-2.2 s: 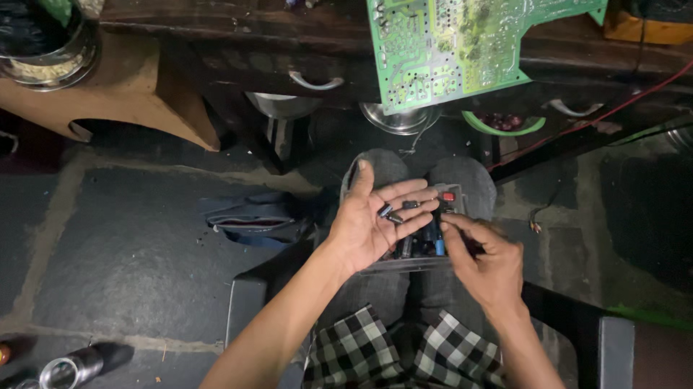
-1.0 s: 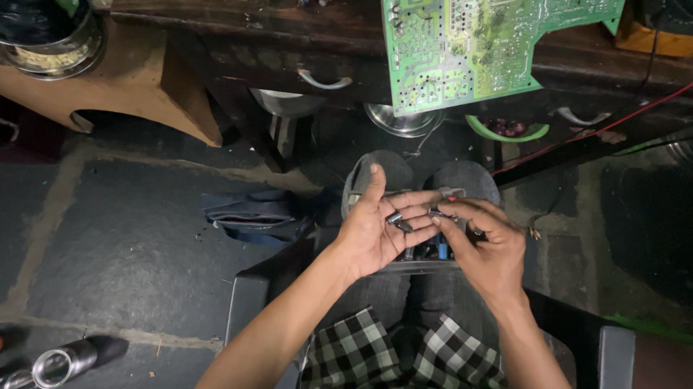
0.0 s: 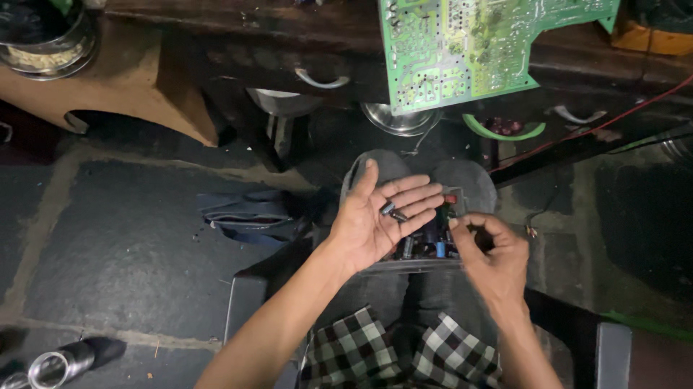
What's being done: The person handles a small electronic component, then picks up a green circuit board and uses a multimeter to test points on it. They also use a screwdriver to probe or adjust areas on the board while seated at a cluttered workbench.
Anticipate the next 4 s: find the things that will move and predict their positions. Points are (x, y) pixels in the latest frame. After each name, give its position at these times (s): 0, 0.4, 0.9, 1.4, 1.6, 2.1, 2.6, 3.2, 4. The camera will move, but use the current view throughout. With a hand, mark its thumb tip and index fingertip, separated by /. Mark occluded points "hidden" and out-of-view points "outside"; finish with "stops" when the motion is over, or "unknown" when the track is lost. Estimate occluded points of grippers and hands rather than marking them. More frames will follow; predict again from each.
clear plastic box of components: (417, 236) (417, 236) (417, 236) (417, 236) (417, 236) (417, 236) (417, 236) (417, 236) (400, 235)
small black capacitor: (450, 216) (472, 232) (469, 233) (467, 229) (468, 236) hidden hidden hidden hidden
small dark blue capacitor: (387, 209) (388, 208) (390, 208) (392, 208) (392, 207) (395, 209) (394, 206) (347, 118) outside
left hand: (368, 159)/(427, 179) (396, 200)/(428, 174) (397, 199)/(426, 176) (382, 164)/(429, 174) (379, 163)/(431, 174) (373, 161)/(435, 175) (353, 157)/(431, 170) (377, 163)/(376, 153) (335, 222)/(346, 224)
right hand: (455, 224)/(458, 223) (471, 235)/(466, 213) (471, 238)/(483, 196) (458, 231)/(464, 214) (447, 232)/(461, 216) (407, 230)/(412, 213) (443, 226)/(453, 207) (526, 206)/(521, 194) (454, 201)/(462, 204)

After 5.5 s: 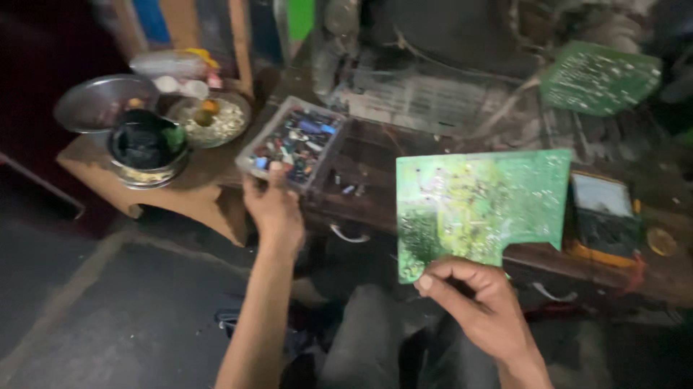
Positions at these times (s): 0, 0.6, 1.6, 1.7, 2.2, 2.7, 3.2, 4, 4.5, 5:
yellow soldering iron: hidden outside outside outside outside outside outside outside (680, 263) outside
small black capacitor: hidden (491, 332) (545, 322) (548, 325) (568, 328) (649, 320) hidden hidden hidden hidden
left hand: (279, 164)/(263, 155) (299, 187)/(274, 170) (533, 321)/(540, 316) (537, 324)/(544, 319) (563, 327)/(563, 325) (648, 327)/(651, 311) (592, 360)/(598, 356) (530, 358)/(536, 356) (483, 349)/(487, 345) (384, 271)/(379, 254)
right hand: (427, 282)/(426, 287) (501, 340)/(491, 326) (554, 335)/(552, 319) (557, 337)/(556, 323) (570, 341)/(572, 327) (678, 331)/(671, 319) outside outside/(692, 241) (672, 259)/(674, 252) (674, 270)/(669, 266)

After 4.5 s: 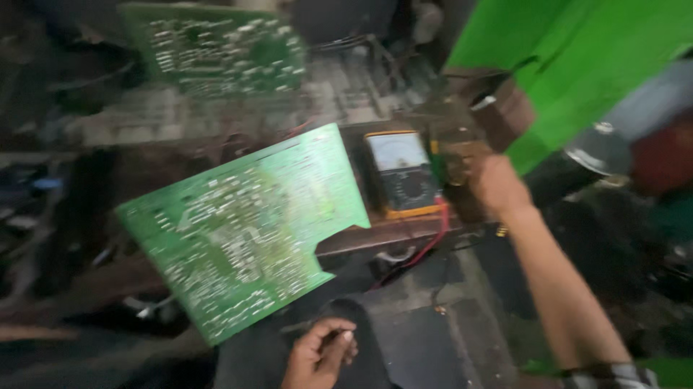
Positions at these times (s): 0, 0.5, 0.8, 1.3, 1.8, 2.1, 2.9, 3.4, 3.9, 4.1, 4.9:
green circuit board with tan component side: (247, 229) (247, 229) (257, 230) (268, 227) (250, 272) (194, 351) (291, 251) (294, 253) (296, 261) (296, 259) (298, 251)
yellow soldering iron: (485, 173) (493, 181) (498, 186) stops
small black capacitor: hidden hidden hidden hidden hidden hidden hidden hidden (390, 337) (360, 358) (329, 345)
left hand: (347, 337)/(350, 330) (175, 340)/(165, 320) (181, 288)/(179, 257) (189, 286)/(187, 259) (143, 377)/(119, 320) outside (377, 283)/(366, 257) (375, 310)/(366, 275) (282, 368)/(264, 353) (285, 354)/(279, 339) (284, 334)/(284, 332)
right hand: (474, 176)/(474, 169) (455, 207)/(452, 204) (380, 218)/(377, 214) (365, 212)/(362, 209) (356, 241)/(352, 238) (327, 271)/(321, 262) (424, 274)/(419, 269) (409, 293)/(394, 281) (404, 339)/(402, 332) (372, 368)/(367, 352) (341, 351)/(333, 343)

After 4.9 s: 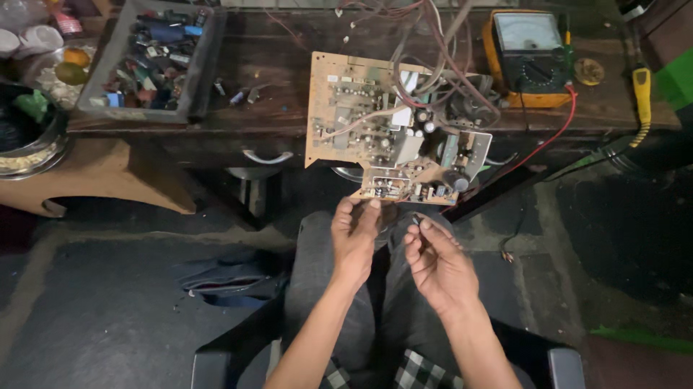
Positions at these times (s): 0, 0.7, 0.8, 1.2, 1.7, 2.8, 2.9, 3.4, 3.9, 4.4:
small black capacitor: (417, 220) (417, 204) (416, 202) (417, 211) (415, 210) (388, 185) stops
right hand: (429, 227)/(422, 219) (424, 215)/(426, 201) (420, 215)/(424, 200) (425, 217)/(419, 203) (426, 216)/(422, 206) (390, 193)/(398, 182) (390, 193)/(396, 182) (393, 201)/(397, 185) (405, 204)/(401, 180) (411, 206)/(400, 183)

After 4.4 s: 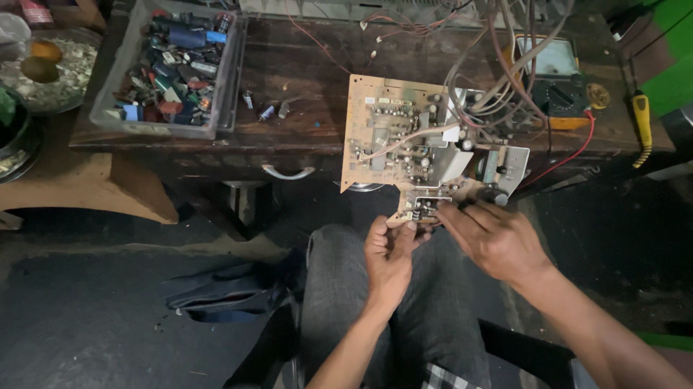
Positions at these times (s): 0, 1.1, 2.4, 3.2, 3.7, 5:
green circuit board with tan component side: (432, 147) (441, 149) (499, 154) (460, 147) (445, 148) (428, 139)
left hand: (412, 222)/(414, 221) (412, 224)/(414, 222) (427, 232)/(410, 222) (427, 198)/(406, 200) (423, 213)/(404, 209) (317, 228)/(312, 225)
right hand: (455, 228)/(446, 206) (450, 228)/(442, 205) (555, 204)/(554, 197) (517, 195)/(523, 193) (504, 178)/(514, 169) (238, 120)/(229, 96)

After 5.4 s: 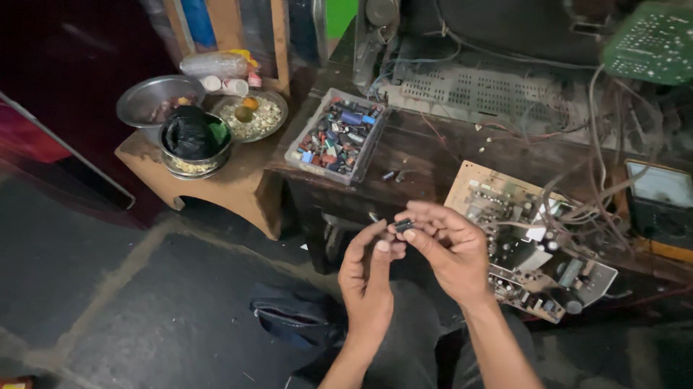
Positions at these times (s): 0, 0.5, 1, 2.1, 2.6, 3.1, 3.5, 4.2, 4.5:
small dark blue capacitor: (403, 226) (416, 242) (461, 310) outside outside outside (691, 294) stops
left hand: (384, 246)/(384, 227) (422, 259)/(416, 238) (476, 327)/(479, 309) outside outside outside outside outside outside
right hand: (412, 234)/(412, 205) (433, 249)/(442, 216) (606, 286)/(593, 282) outside outside outside outside outside outside

